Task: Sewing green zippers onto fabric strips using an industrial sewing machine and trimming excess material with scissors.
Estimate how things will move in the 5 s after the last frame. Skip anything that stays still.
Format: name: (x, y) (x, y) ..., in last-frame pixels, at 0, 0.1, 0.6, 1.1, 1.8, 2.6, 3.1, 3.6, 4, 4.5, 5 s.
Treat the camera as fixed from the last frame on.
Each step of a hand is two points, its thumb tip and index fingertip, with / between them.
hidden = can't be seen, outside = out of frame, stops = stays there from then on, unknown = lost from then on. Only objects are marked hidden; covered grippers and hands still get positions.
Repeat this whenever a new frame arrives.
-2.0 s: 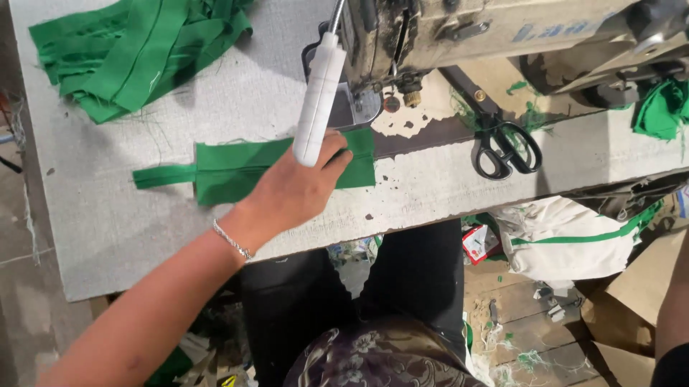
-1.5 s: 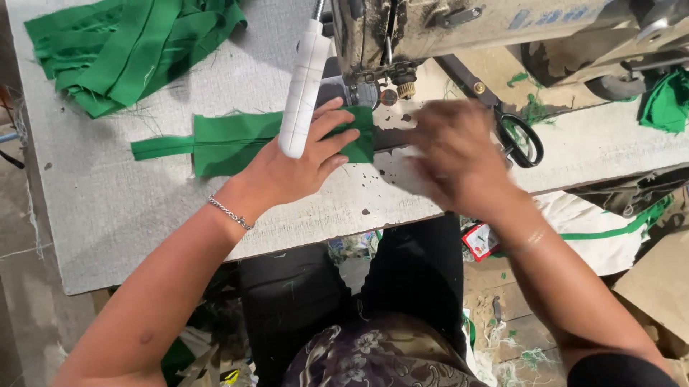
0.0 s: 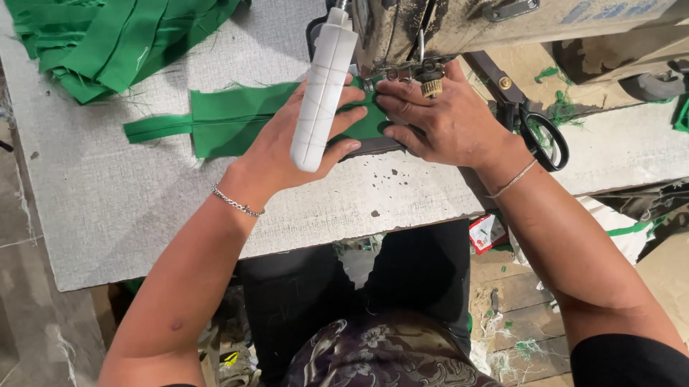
green fabric strip with zipper: (262, 117) (262, 116) (263, 114) (261, 113) (260, 110) (259, 91) (223, 129) (155, 260) (154, 258) (159, 252) (158, 254)
black tailor's scissors: (515, 102) (515, 102) (515, 102) (515, 102) (515, 102) (515, 102) (515, 102) (512, 102) (519, 146) (311, 256) (301, 216)
left hand: (357, 144)/(365, 113) (357, 145)/(364, 113) (358, 139)/(362, 104) (354, 136)/(360, 105) (358, 135)/(360, 107) (359, 109)/(359, 76) (342, 129)/(320, 75) (245, 241)/(231, 213) (248, 245)/(228, 216) stops
right hand: (385, 130)/(379, 98) (383, 133)/(379, 100) (385, 131)/(380, 93) (385, 134)/(379, 101) (389, 125)/(381, 98) (669, 146)/(687, 125) outside (528, 159)/(533, 119) (526, 188)/(532, 143) (320, 311)/(327, 248) (304, 256)/(312, 215)

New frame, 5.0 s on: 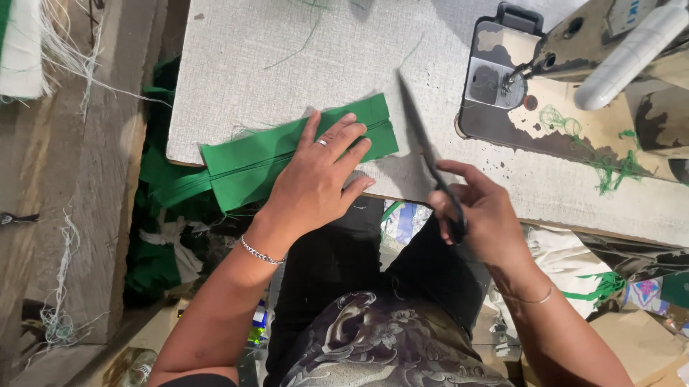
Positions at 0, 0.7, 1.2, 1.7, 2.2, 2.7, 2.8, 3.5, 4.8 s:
green fabric strip with zipper: (285, 155) (430, 195) (449, 191) (486, 171) (489, 176) (503, 180) (512, 176) (509, 178) (512, 186)
black tailor's scissors: (433, 167) (639, 128) (645, 140) stops
left hand: (372, 178)/(367, 146) (443, 158)/(458, 155) (463, 138)/(472, 121) (510, 117)/(506, 108) (523, 116)/(519, 117) (539, 122)/(546, 98) (534, 133)/(543, 110) (523, 118)/(514, 105) (539, 131)/(553, 109)
right hand: (434, 199)/(435, 171) (588, 163)/(610, 146) (497, 141)/(511, 124) (518, 114)/(513, 115) (517, 120)/(515, 120) (524, 122)/(528, 120) (529, 123)/(526, 124) (537, 123)/(539, 121) (529, 127)/(535, 129)

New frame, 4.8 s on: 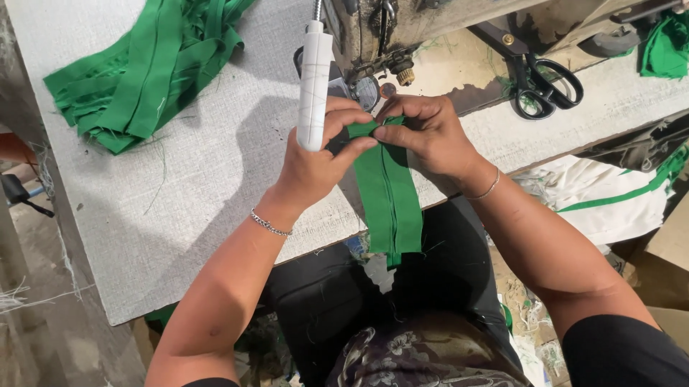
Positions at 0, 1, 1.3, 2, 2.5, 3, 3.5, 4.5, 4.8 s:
green fabric strip with zipper: (388, 196) (348, 231) (184, 228) (264, 184) (292, 172) (292, 170) (292, 179) (265, 163) (261, 161)
left hand: (375, 137)/(369, 116) (347, 166)/(355, 164) (257, 181)/(245, 183) (331, 163)/(316, 153) (356, 136)/(339, 128) (355, 121)/(339, 128) (352, 115)/(341, 127) (344, 156)/(349, 138) (343, 153)/(353, 130)
right hand: (373, 133)/(381, 132) (370, 159)/(368, 156) (370, 123)/(374, 64) (391, 121)/(408, 91) (368, 155)/(370, 146) (370, 159)/(362, 135) (370, 160)/(359, 135) (367, 160)/(364, 140) (377, 149)/(365, 121)

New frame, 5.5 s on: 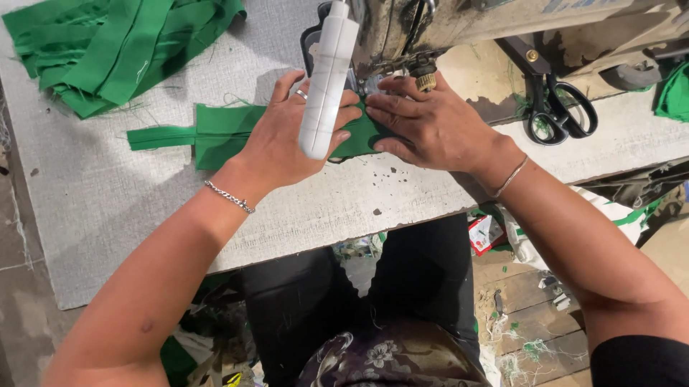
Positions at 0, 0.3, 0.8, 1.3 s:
green fabric strip with zipper: (250, 132) (252, 129) (257, 122) (259, 120)
left hand: (342, 133)/(357, 115) (343, 128)/(357, 109) (344, 120)/(359, 104) (348, 119)/(359, 103)
right hand: (375, 146)/(367, 106) (377, 140)/(370, 105) (390, 138)/(387, 98) (604, 95)/(644, 55)

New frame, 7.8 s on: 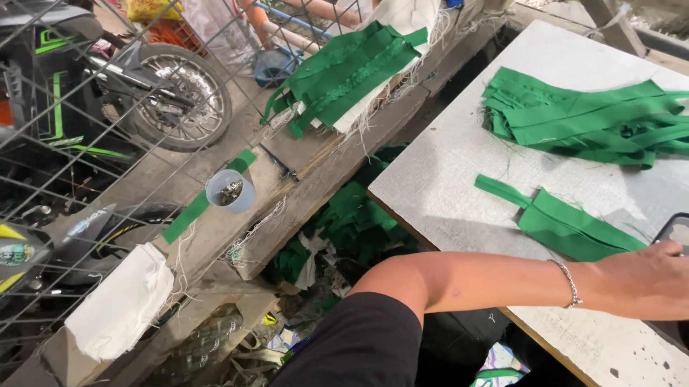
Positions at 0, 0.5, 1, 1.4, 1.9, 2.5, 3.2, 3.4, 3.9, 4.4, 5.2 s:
green fabric strip with zipper: (576, 231) (552, 223) (605, 231) (604, 231) (603, 229) (601, 225) (607, 225) (608, 226) (614, 215) (622, 217) (622, 203)
left hand: outside/(677, 303) (663, 292)/(661, 292) outside/(668, 292) (664, 322)/outside (656, 322)/(685, 301) (676, 311)/outside (667, 312)/outside (663, 312)/outside (675, 312)/(678, 281) (663, 309)/outside (671, 297)/outside

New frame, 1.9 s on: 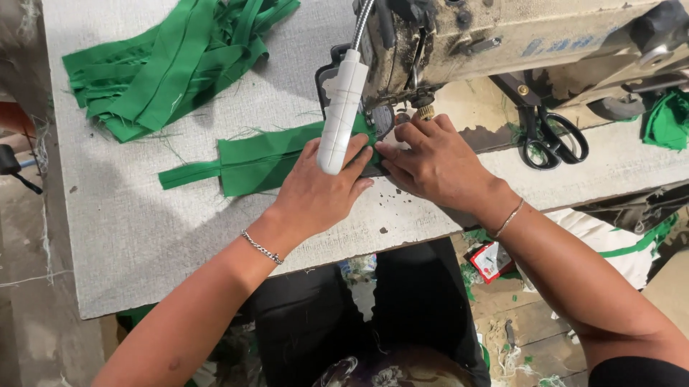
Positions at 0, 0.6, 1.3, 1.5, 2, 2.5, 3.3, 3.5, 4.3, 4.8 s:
green fabric strip with zipper: (280, 156) (279, 150) (280, 150) (281, 150) (276, 136) (280, 135) (271, 121) (261, 124) (202, 271) (212, 235)
black tailor's scissors: (533, 109) (533, 109) (533, 109) (533, 109) (533, 109) (533, 109) (533, 109) (531, 112) (372, 280) (411, 259)
left hand: (369, 184)/(368, 151) (372, 161)/(368, 142) (367, 171)/(367, 148) (365, 173)/(368, 144) (368, 167)/(353, 142) (365, 170)/(365, 140) (362, 154)/(359, 112) (363, 155)/(357, 111) (298, 261)/(267, 217) (326, 250)/(307, 216)
right hand: (385, 159)/(383, 149) (383, 152)/(379, 147) (387, 167)/(375, 151) (388, 167)/(375, 152) (381, 160)/(375, 141) (382, 160)/(381, 139) (541, 151)/(548, 127) (536, 155)/(541, 119) (396, 320)/(381, 276) (433, 299)/(419, 257)

